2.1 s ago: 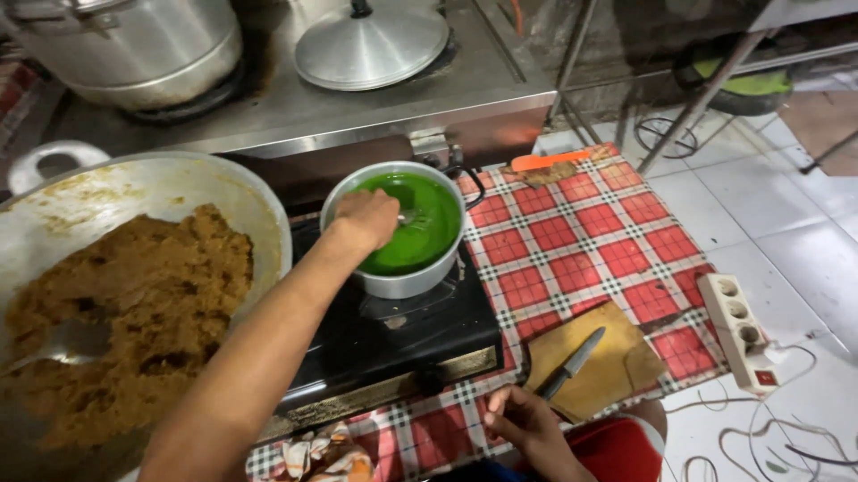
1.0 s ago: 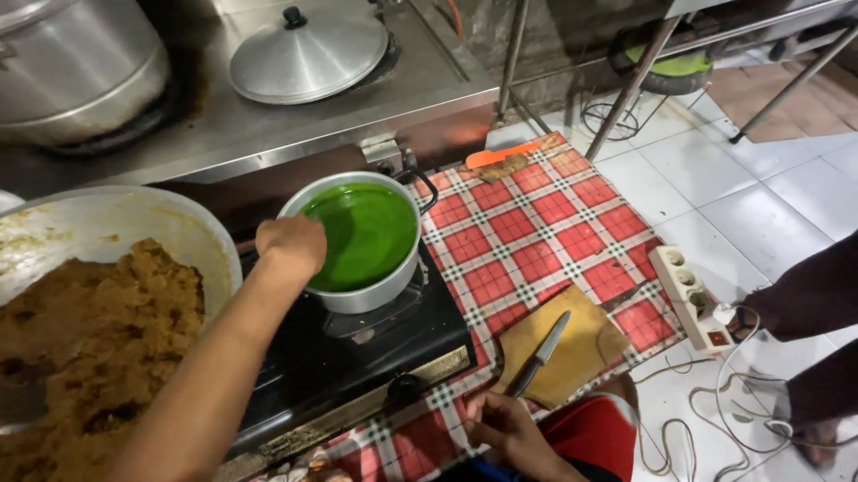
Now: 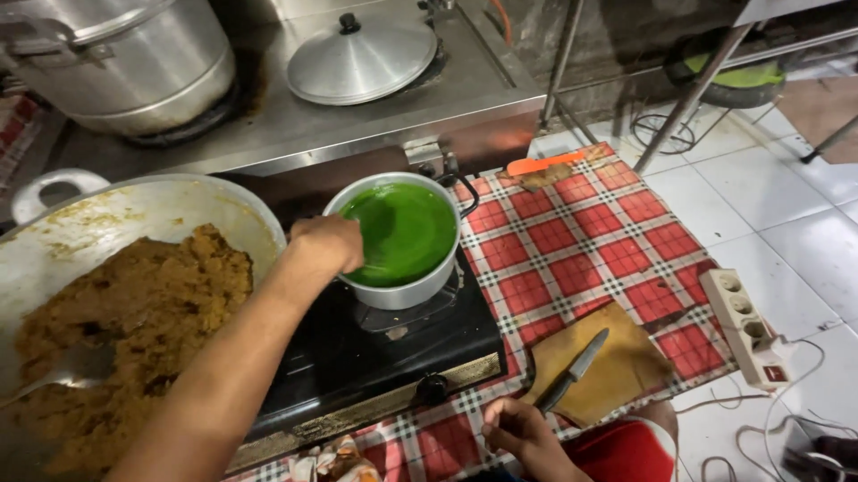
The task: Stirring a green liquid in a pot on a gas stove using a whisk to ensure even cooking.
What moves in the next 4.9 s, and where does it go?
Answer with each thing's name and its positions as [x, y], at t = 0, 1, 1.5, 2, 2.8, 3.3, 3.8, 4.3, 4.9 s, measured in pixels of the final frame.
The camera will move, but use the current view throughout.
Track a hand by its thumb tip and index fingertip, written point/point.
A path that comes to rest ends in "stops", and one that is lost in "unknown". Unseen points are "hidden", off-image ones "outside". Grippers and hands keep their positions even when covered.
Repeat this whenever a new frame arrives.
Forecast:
metal wire whisk: [365, 261] [388, 251] hidden hidden hidden [403, 255] hidden hidden [397, 239]
left hand: [342, 261]/[350, 238] [381, 256]/[355, 268] [348, 261]/[346, 262] [376, 224]/[364, 233] [370, 218]/[366, 225] [408, 259]/[379, 261] [341, 250]/[339, 243] [380, 218]/[375, 224] [388, 244]/[374, 250]
right hand: [481, 424]/[491, 430] [468, 369]/[467, 361] [484, 383]/[485, 384] [504, 399]/[503, 400] [502, 413]/[506, 413] [479, 415]/[481, 418] [489, 424]/[493, 422] [493, 425]/[495, 429] [481, 414]/[484, 415]

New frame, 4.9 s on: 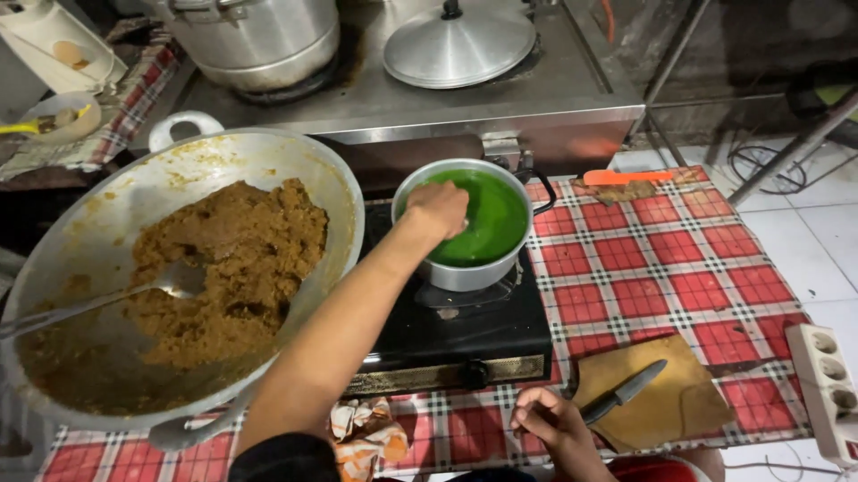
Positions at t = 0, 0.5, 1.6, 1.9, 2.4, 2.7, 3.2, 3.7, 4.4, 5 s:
metal wire whisk: [465, 224] [456, 245] [469, 231] [453, 209] [466, 247] [468, 201] [468, 214] [468, 229] hidden hidden
left hand: [455, 227]/[442, 230] [458, 250]/[435, 242] [474, 233]/[449, 227] [453, 214]/[435, 215] [463, 253]/[438, 233] [451, 196]/[452, 202] [441, 245]/[430, 220] [469, 240]/[443, 230] [445, 237]/[432, 214] [431, 222]/[426, 211]
right hand: [516, 409]/[518, 411] [518, 419]/[522, 422] [523, 426]/[528, 428] [517, 422]/[518, 426] [506, 429]/[508, 434] [513, 430]/[520, 438] [508, 429]/[511, 433] [508, 438]/[512, 439] [508, 435]/[510, 434] [517, 438]/[518, 442]

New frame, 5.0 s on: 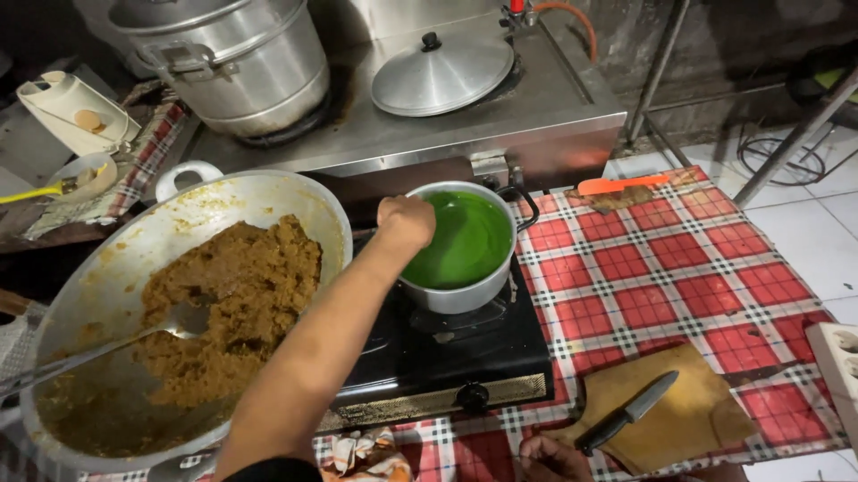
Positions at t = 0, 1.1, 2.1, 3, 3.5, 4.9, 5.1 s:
metal wire whisk: hidden [428, 201] [412, 209] [427, 268] [415, 218] [451, 237] [431, 212]
left hand: [418, 243]/[414, 232] [398, 212]/[400, 201] [408, 221]/[381, 222] [423, 282]/[407, 254] [396, 220]/[394, 224] [444, 243]/[431, 245] [415, 216]/[409, 225]
right hand: [522, 457]/[524, 460] [506, 449]/[512, 453] [506, 457]/[508, 458] [505, 458]/[505, 460] [505, 452]/[508, 455] [506, 444]/[510, 448] [510, 442]/[515, 446]

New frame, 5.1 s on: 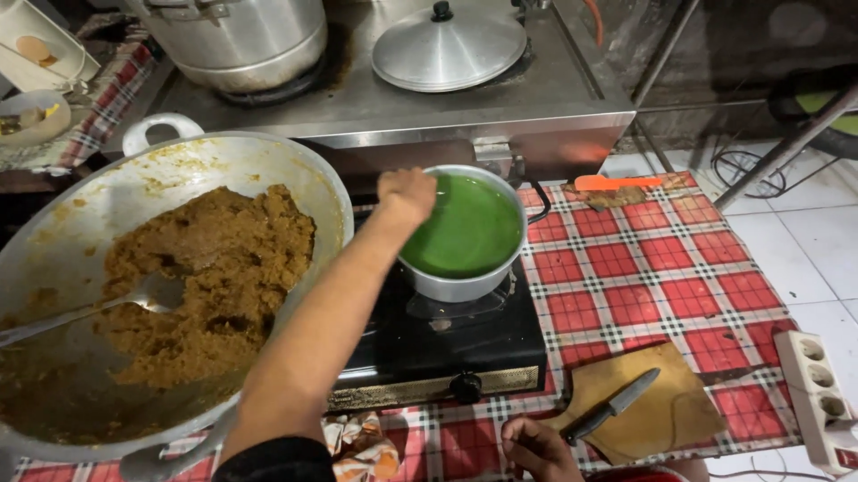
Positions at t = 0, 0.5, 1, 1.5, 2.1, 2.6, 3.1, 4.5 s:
metal wire whisk: [438, 197] hidden hidden hidden [422, 224] [452, 239] [435, 209] [457, 215]
left hand: [421, 199]/[413, 208] [421, 246]/[406, 242] [410, 205]/[411, 204] [445, 246]/[423, 244] [406, 231]/[397, 227] [436, 243]/[425, 243] [408, 215]/[411, 217] [431, 224]/[430, 225]
right hand: [502, 435]/[507, 439] [485, 440]/[493, 448] [504, 441]/[512, 445] [485, 437]/[491, 441] [491, 439]/[498, 448] [495, 442]/[499, 447] stops

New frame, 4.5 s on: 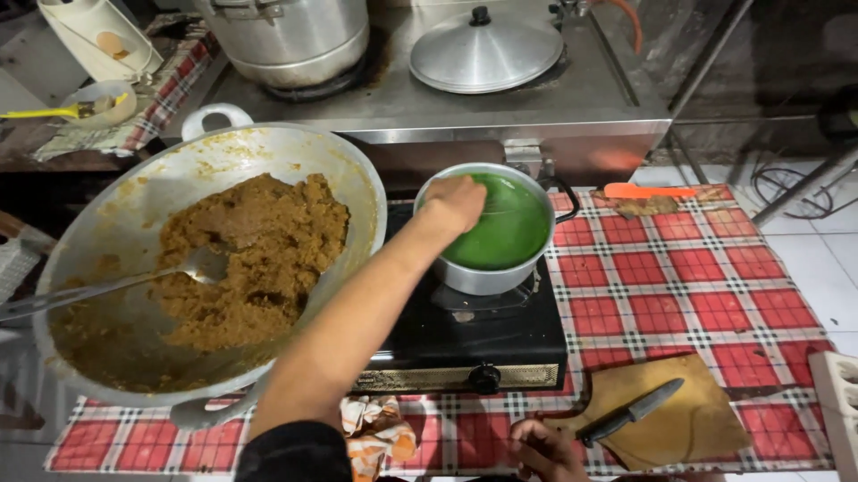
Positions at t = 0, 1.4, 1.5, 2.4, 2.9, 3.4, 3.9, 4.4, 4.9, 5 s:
metal wire whisk: [487, 210] [469, 221] [460, 213] [492, 227] [483, 215] [475, 205] [470, 250] [483, 242] [496, 233] [494, 217]
left hand: [462, 217]/[460, 219] [454, 220]/[444, 227] [444, 219]/[437, 218] [487, 232]/[465, 235] [447, 236]/[435, 219] [476, 211]/[453, 219] [470, 256]/[440, 250] [439, 209]/[440, 212] [498, 238]/[471, 238] [484, 222]/[467, 230]
right hand: [511, 440]/[517, 444] [501, 447]/[503, 446] [505, 449]/[508, 447] [504, 454]/[505, 451] [503, 452]/[505, 450] [506, 450]/[509, 447] [496, 450]/[497, 448] [508, 450]/[511, 448] stops

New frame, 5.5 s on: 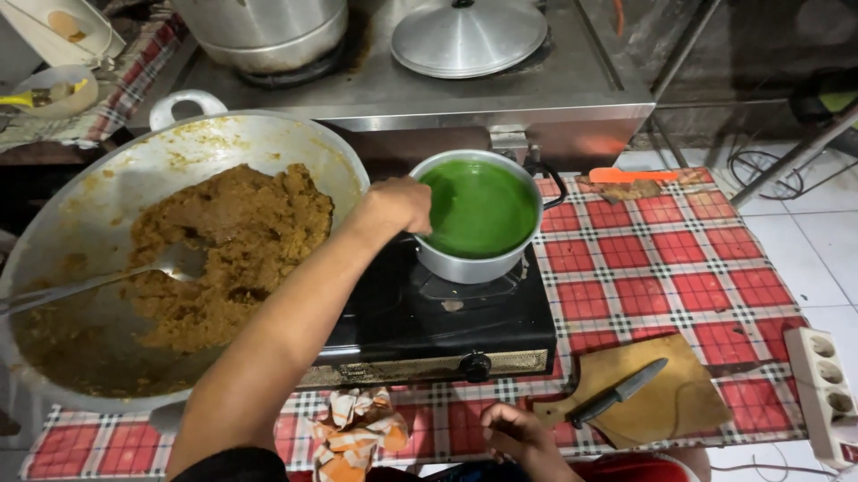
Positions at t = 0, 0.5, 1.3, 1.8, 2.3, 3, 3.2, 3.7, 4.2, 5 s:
metal wire whisk: hidden hidden hidden [450, 192] [450, 231] [457, 232] [473, 212] [452, 212] [452, 181] [461, 212]
left hand: [428, 234]/[412, 219] [425, 198]/[423, 198] [414, 201]/[413, 192] [445, 196]/[429, 199] [452, 238]/[425, 225] [455, 235]/[428, 223] [472, 215]/[441, 216] [448, 219]/[424, 223] [446, 190]/[427, 195] [448, 218]/[428, 236]
right hand: [483, 432]/[485, 431] [500, 433]/[501, 430] [496, 438]/[497, 433] [489, 435]/[494, 436] [483, 439]/[485, 436] [487, 443]/[490, 441] [487, 439]/[488, 436] [503, 358]/[505, 362] [490, 323]/[488, 323] [517, 294]/[515, 286]

